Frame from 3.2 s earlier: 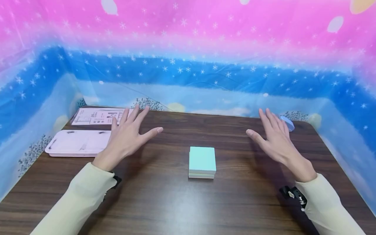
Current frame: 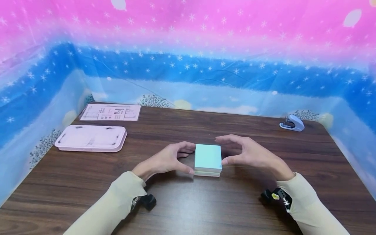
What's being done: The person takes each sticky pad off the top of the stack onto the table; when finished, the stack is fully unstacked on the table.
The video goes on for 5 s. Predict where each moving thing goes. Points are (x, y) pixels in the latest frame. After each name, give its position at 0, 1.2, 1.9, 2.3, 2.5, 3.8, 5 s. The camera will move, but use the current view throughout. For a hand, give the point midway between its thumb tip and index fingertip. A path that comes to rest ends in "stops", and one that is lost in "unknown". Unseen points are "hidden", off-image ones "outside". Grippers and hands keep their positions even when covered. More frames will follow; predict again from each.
mint green sticky pad: (208, 157) (208, 157) (209, 157) (209, 157) (209, 156) (211, 153) (213, 134)
right hand: (214, 149) (214, 154) (214, 155) (214, 155) (214, 155) (217, 151) (218, 135)

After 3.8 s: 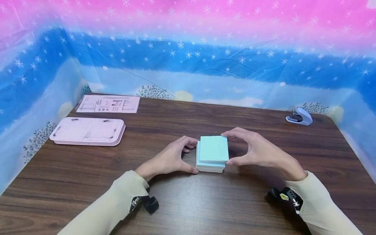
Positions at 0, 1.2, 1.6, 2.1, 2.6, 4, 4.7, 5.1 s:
mint green sticky pad: (214, 149) (216, 129) (214, 120) (208, 112) (199, 107) (185, 108) (181, 110) (181, 111)
right hand: (219, 146) (221, 130) (219, 121) (212, 112) (202, 107) (188, 107) (186, 110) (185, 112)

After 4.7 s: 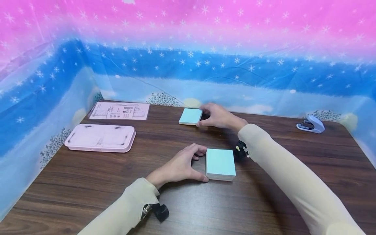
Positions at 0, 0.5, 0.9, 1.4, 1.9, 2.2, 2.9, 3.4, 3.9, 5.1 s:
right hand: (194, 116) (194, 119) (197, 116) (207, 115) (217, 120) (223, 127) (227, 141) (227, 150) (227, 158) unknown

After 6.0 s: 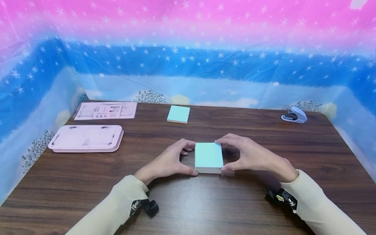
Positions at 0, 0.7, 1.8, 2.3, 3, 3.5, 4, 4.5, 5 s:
light blue sticky pad: (209, 155) (210, 155) (213, 150) (214, 140) (213, 123) (209, 115) (206, 113) (205, 116) (204, 118)
right hand: (213, 153) (214, 153) (217, 148) (219, 140) (217, 124) (214, 115) (209, 113) (208, 114) (207, 116)

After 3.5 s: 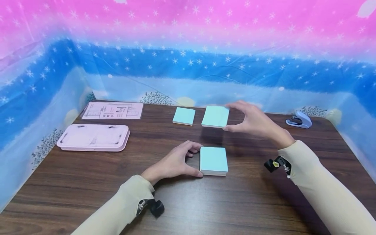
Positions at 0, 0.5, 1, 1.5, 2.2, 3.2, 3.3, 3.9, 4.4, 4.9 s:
right hand: (220, 117) (215, 116) (214, 117) (213, 119) (213, 121) (216, 120) (217, 121) (221, 129) (221, 138) (220, 148)

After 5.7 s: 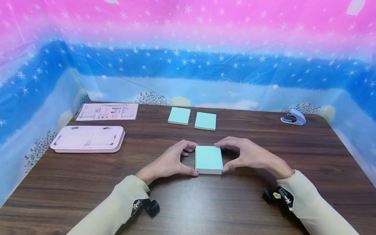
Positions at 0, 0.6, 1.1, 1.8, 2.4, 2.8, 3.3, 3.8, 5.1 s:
light blue sticky pad: (209, 158) (209, 158) (211, 157) (212, 157) (214, 154) (216, 149) (219, 139) (224, 126) (230, 125)
right hand: (213, 154) (212, 155) (214, 154) (215, 154) (216, 150) (219, 146) (222, 138) (227, 126) (232, 125)

